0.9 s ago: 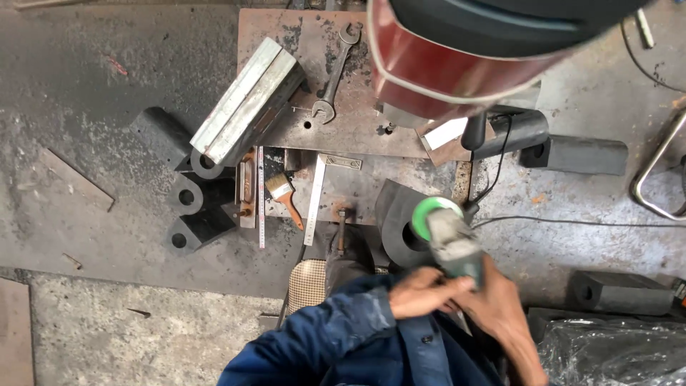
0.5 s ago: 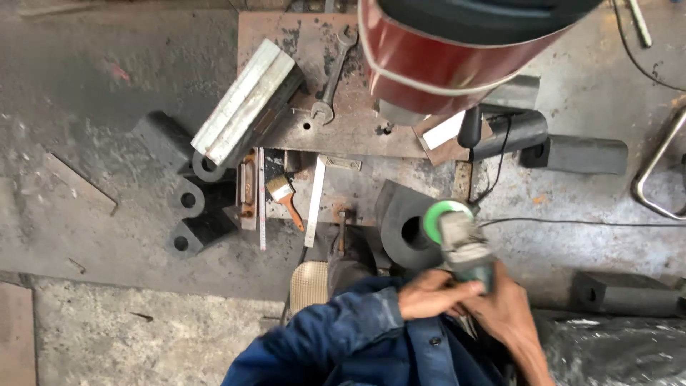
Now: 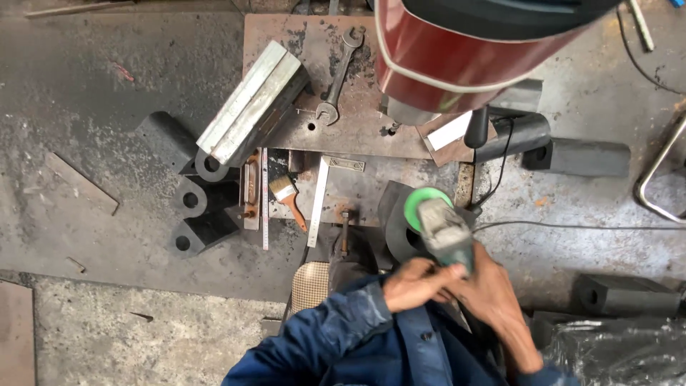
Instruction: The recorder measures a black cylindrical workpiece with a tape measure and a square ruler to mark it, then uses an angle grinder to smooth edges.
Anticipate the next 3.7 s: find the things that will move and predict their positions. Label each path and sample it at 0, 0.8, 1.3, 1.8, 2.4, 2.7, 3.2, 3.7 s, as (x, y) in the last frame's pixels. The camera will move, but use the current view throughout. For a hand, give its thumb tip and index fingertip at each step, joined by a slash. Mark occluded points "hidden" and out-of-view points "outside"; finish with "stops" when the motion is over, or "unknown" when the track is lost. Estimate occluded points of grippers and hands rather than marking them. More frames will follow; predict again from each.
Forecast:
angle grinder with green disc: (446, 234) (467, 253) (458, 245) (445, 244) (453, 242) (457, 240) (454, 233) (452, 232)
left hand: (460, 272)/(460, 283) (477, 292)/(475, 302) (473, 287)/(469, 295) (463, 283)/(464, 293) (470, 285)/(468, 293) (473, 280)/(471, 290) (472, 273)/(469, 284) (470, 274)/(468, 286)
right hand: (448, 274)/(471, 252) (463, 293)/(484, 266) (458, 288)/(484, 268) (450, 283)/(472, 260) (453, 290)/(476, 262) (458, 282)/(482, 259) (458, 275)/(481, 251) (454, 275)/(478, 253)

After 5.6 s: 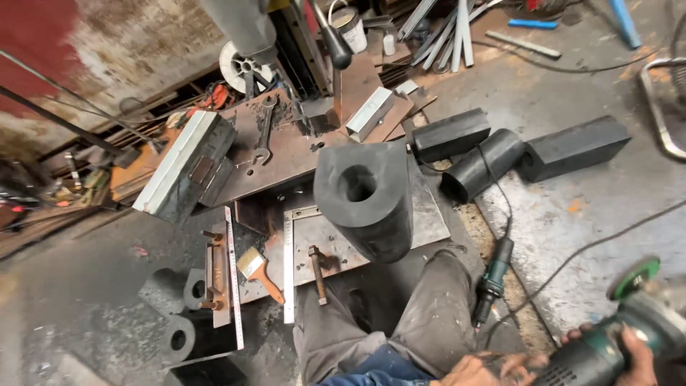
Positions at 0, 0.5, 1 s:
angle grinder with green disc: (627, 330) (608, 354) (589, 378)

